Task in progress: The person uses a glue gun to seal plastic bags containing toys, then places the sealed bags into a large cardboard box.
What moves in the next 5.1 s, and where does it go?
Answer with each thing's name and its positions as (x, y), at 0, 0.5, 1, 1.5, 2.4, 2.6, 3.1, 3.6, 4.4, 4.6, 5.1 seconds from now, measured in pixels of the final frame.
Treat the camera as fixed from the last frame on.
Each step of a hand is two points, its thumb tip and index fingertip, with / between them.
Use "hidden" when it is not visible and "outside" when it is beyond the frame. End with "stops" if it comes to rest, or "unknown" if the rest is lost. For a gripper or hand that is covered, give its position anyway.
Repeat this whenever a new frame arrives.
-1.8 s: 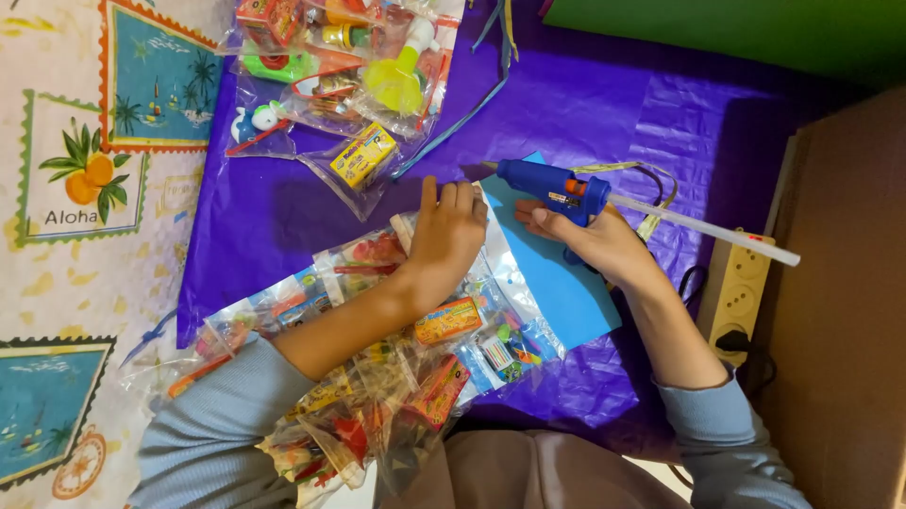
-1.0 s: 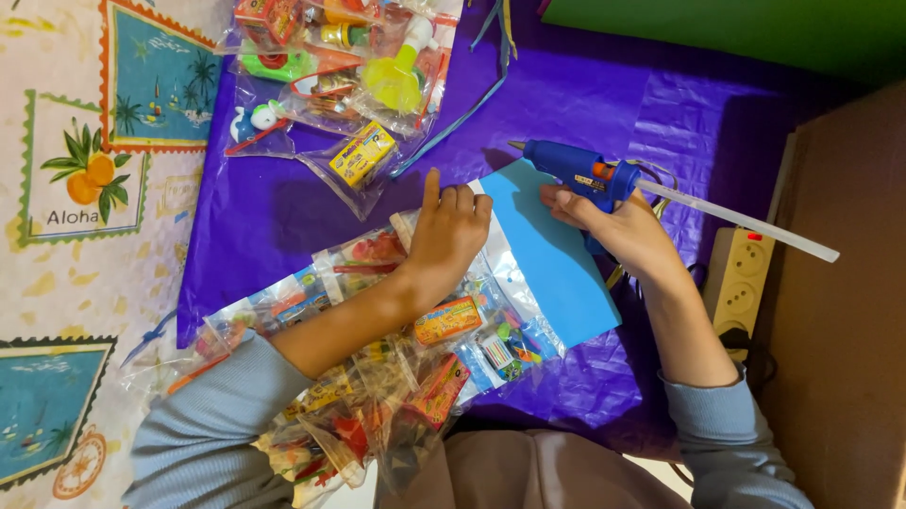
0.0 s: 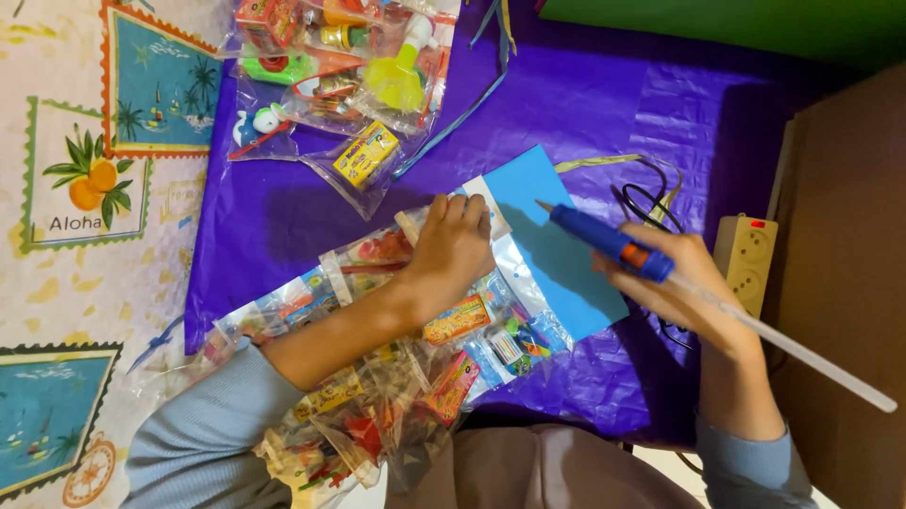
blue hot glue gun: (612, 242) (573, 264) (581, 261) (579, 260) (584, 263) (584, 262) (570, 264) (559, 237) (535, 229) stops
left hand: (485, 244)/(481, 218) (490, 237)/(485, 212) (493, 240)/(486, 211) (487, 246)/(484, 216) (486, 244)/(483, 214) (487, 241)/(485, 216) (488, 237)/(485, 226) (473, 193)/(467, 203) (464, 195)/(460, 200) (465, 195)/(462, 199) (472, 191)/(467, 199)
right hand: (604, 271)/(607, 263) (571, 289)/(572, 278) (581, 292)/(579, 280) (580, 288)/(577, 280) (579, 292)/(582, 285) (579, 293)/(584, 288) (567, 289)/(572, 283) (556, 261)/(562, 259) (535, 251)/(545, 243) (534, 252)/(548, 248) (536, 251)/(550, 251)

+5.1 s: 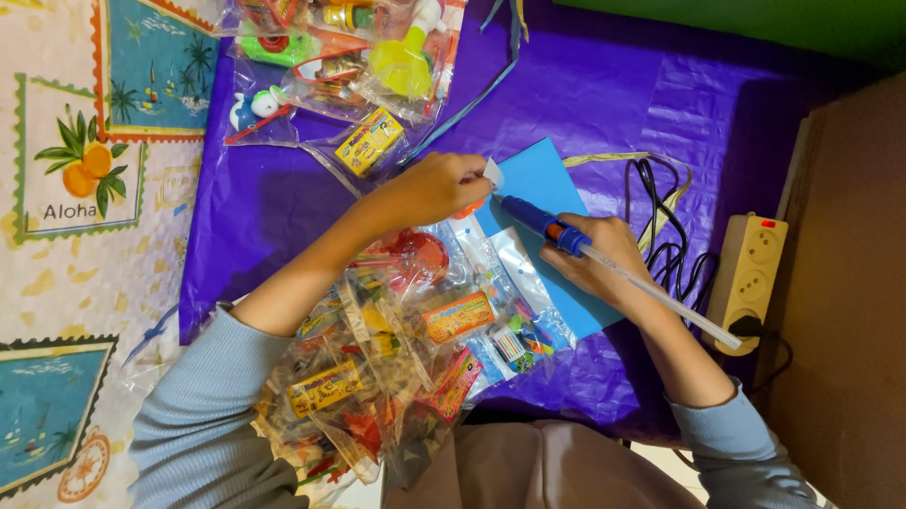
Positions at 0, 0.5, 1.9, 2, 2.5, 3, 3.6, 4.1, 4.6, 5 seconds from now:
blue hot glue gun: (544, 225) (542, 225) (543, 226) (545, 228) (549, 232) (551, 234) (606, 232) stops
left hand: (480, 184)/(474, 192) (477, 186)/(472, 192) (480, 187)/(474, 191) (479, 186)/(473, 191) (483, 187)/(475, 194) (485, 190)/(477, 197) (499, 248)/(497, 219) (490, 228)/(492, 204) stops
right hand: (544, 247)/(559, 248) (543, 246)/(560, 250) (545, 247)/(567, 254) (545, 248)/(569, 257) (545, 255)/(572, 262) (551, 258)/(586, 271) (600, 266)/(621, 265) (591, 261)/(610, 266) (587, 258)/(611, 270) (591, 256)/(616, 270)

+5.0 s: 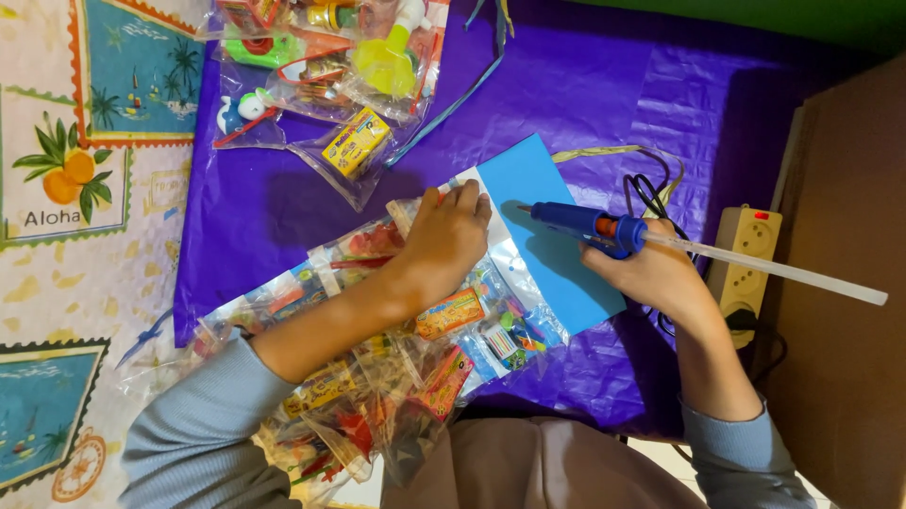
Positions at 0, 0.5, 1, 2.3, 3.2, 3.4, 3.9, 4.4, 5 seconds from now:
blue hot glue gun: (587, 226) (585, 230) (581, 244) (545, 243) stops
left hand: (479, 227)/(482, 202) (487, 230)/(488, 201) (482, 231)/(481, 223) (487, 208)/(483, 211) stops
right hand: (579, 251)/(605, 265) (578, 256)/(605, 272) (582, 270)/(599, 271) (540, 260)/(565, 271) (538, 260)/(572, 278) (539, 262)/(561, 273) (536, 270)/(545, 253) (540, 264)/(556, 263) (540, 262)/(558, 270)

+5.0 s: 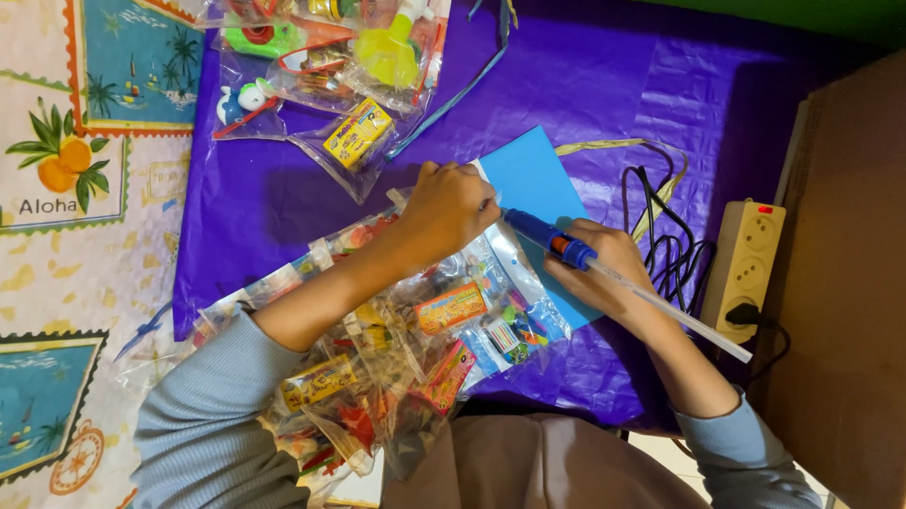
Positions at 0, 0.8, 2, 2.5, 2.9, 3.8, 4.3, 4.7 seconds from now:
blue hot glue gun: (549, 238) (549, 239) (551, 244) (553, 248) (554, 250) (555, 255) stops
left hand: (491, 198)/(485, 205) (489, 198)/(485, 205) (492, 202)/(486, 205) (491, 205)/(485, 207) (492, 208)/(488, 205) (497, 232)/(491, 220) stops
right hand: (544, 256)/(563, 264) (545, 257)/(565, 265) (549, 262)/(573, 275) (549, 266)/(574, 280) (547, 270)/(575, 283) (548, 273)/(581, 288) (552, 276)/(584, 294) (553, 278)/(584, 295)

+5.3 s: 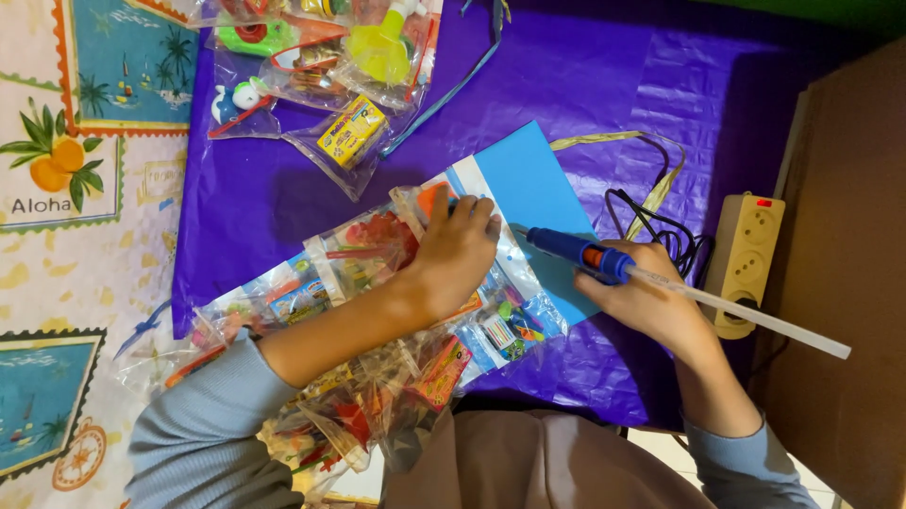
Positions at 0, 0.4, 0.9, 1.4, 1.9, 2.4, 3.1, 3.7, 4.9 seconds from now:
blue hot glue gun: (579, 253) (581, 252) (578, 256) (577, 255) (570, 254) (558, 254) stops
left hand: (486, 238)/(492, 223) (489, 227)/(500, 208) (478, 236)/(514, 186) (466, 238)/(492, 222) (479, 231)/(487, 224) stops
right hand: (577, 276)/(597, 280) (576, 278)/(596, 280) (572, 278)/(595, 285) (574, 280)/(595, 282) (567, 276)/(588, 283) (555, 273)/(576, 280) (555, 275)/(575, 288) (552, 279)/(564, 258) (554, 279)/(569, 264)

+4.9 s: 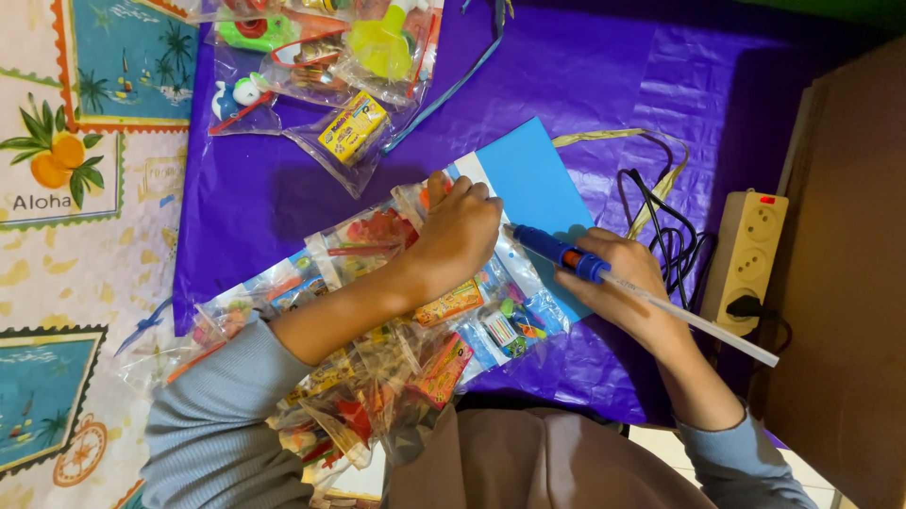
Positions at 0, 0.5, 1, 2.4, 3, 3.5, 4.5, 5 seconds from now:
blue hot glue gun: (561, 253) (556, 255) (559, 256) (625, 266) (621, 261) (657, 276) (612, 267) (611, 269)
left hand: (484, 228)/(485, 222) (487, 224)/(486, 223) (489, 225)/(482, 235) (491, 245)/(499, 224) (490, 247)/(501, 218) (503, 247)/(500, 223) (536, 262)/(528, 210) (556, 301)/(544, 239)
right hand: (558, 277)/(572, 262) (553, 277)/(568, 268) (558, 282)/(570, 262) (597, 279)/(594, 294) (607, 297)/(618, 272) (642, 290)/(672, 274) (645, 299)/(639, 260) (643, 299)/(634, 262)

